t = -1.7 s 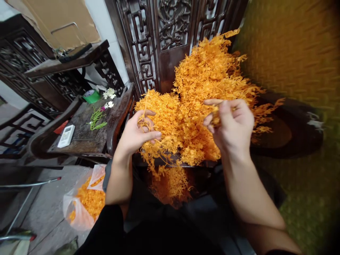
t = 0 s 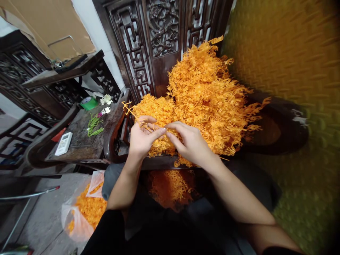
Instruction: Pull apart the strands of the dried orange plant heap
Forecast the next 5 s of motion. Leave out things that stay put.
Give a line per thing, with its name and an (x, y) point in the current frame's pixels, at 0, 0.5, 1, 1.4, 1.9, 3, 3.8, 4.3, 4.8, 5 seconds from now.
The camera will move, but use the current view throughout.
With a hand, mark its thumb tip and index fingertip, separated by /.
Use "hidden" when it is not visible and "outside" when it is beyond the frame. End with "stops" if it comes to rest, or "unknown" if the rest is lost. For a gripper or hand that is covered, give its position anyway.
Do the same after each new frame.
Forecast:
orange branching plant sprig: (149, 127) (151, 129) (128, 127) (131, 121) (136, 124) (168, 139) (170, 131) (165, 123) (151, 178) (170, 173)
left hand: (168, 130)/(154, 122) (168, 136)/(159, 131) (149, 130)/(136, 124) (150, 118)/(140, 116) (142, 113)/(138, 116) (174, 153)/(169, 135) (147, 123)/(143, 121) (135, 133)/(133, 130) (157, 151)/(156, 146) (167, 148)/(160, 138)
right hand: (167, 134)/(163, 129) (176, 138)/(166, 135) (199, 131)/(190, 124) (192, 128)/(189, 147) (166, 133)/(160, 129) (179, 128)/(178, 128) (189, 123)/(190, 124) (191, 116)/(191, 117) (168, 164)/(170, 129) (165, 155)/(163, 144)

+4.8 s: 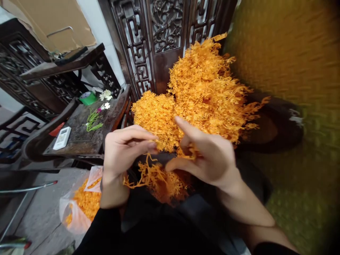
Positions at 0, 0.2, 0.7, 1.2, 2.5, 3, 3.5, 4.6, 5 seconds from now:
orange branching plant sprig: (150, 170) (170, 166) (163, 173) (116, 184) (176, 158) (138, 179) (130, 168) (138, 171) (163, 154)
left hand: (157, 144)/(156, 139) (167, 142)/(160, 132) (170, 150)/(165, 154) (126, 162)/(121, 162) (155, 122)/(154, 121) (158, 126)/(156, 142) (155, 123)/(151, 140) (175, 147)/(164, 159) (165, 120)/(167, 123)
right hand: (167, 157)/(170, 122) (165, 148)/(163, 137) (196, 108)/(201, 114) (143, 103)/(148, 100) (159, 139)/(148, 137) (172, 125)/(173, 94) (203, 108)/(206, 110) (180, 124)/(180, 132) (182, 119)/(178, 118)

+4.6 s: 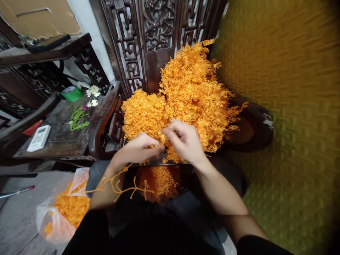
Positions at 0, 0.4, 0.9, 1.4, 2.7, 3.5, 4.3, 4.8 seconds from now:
orange branching plant sprig: (126, 174) (152, 155) (151, 153) (184, 167) (157, 150) (122, 151) (158, 138) (144, 162)
left hand: (165, 148)/(154, 160) (155, 120)/(158, 124) (149, 114)/(159, 126) (156, 138)/(161, 126) (147, 114)/(142, 121) (132, 110)/(131, 117) unknown
right hand: (170, 126)/(171, 133) (172, 121)/(168, 119) (154, 142)/(149, 123) (154, 151)/(154, 129) (157, 128)/(154, 124) unknown

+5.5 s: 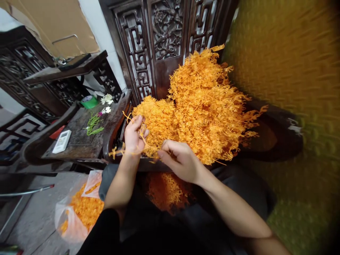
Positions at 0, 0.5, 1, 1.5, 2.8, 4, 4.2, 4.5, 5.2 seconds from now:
orange branching plant sprig: (139, 142) (152, 158) (153, 159) (152, 159) (144, 160) (145, 174) (141, 169) (140, 165) (67, 133)
left hand: (147, 118)/(143, 122) (157, 127)/(154, 134) (163, 136)/(159, 140) (161, 135)/(157, 141) (150, 136)/(146, 143) (161, 156)/(158, 162) (156, 147)/(150, 151) (154, 140)/(148, 144) (69, 126)/(66, 133)
right hand: (161, 147)/(168, 156) (170, 136)/(180, 118) (166, 139)/(173, 129) (169, 137)/(171, 129) (199, 112)/(199, 122) (169, 141)/(173, 145) (200, 112)/(203, 121) (183, 122)/(179, 125) (158, 110)/(153, 108)

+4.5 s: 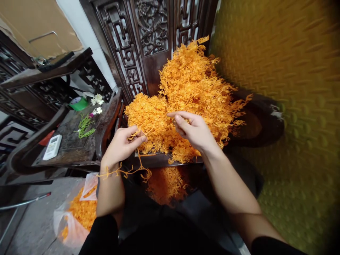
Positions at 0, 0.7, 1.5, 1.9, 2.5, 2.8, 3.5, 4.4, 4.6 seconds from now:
orange branching plant sprig: (134, 163) (50, 137) (158, 187) (168, 188) hidden hidden hidden hidden hidden
left hand: (147, 137)/(141, 142) (53, 130)/(50, 137) (158, 189)/(157, 188) unknown
right hand: (173, 117)/(169, 120) (149, 106)/(144, 105) (196, 75)/(193, 56) (208, 105)/(213, 90) (198, 146)/(189, 132) (210, 93)/(203, 85) unknown

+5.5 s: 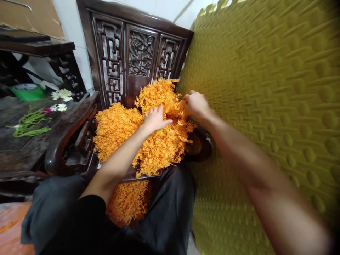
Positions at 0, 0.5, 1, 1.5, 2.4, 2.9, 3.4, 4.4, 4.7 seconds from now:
leafy orange plant sprig: (180, 110) (186, 79) outside (121, 114) (128, 139) (123, 126) (127, 137) (116, 171) (134, 150)
left hand: (169, 121)/(161, 109) (173, 129)/(161, 116) (163, 119)/(158, 111) (120, 120)/(115, 121) (131, 133)/(126, 135) (119, 122)/(112, 124) (120, 120)/(123, 129) (52, 146)/(67, 130) (138, 145)/(136, 140)

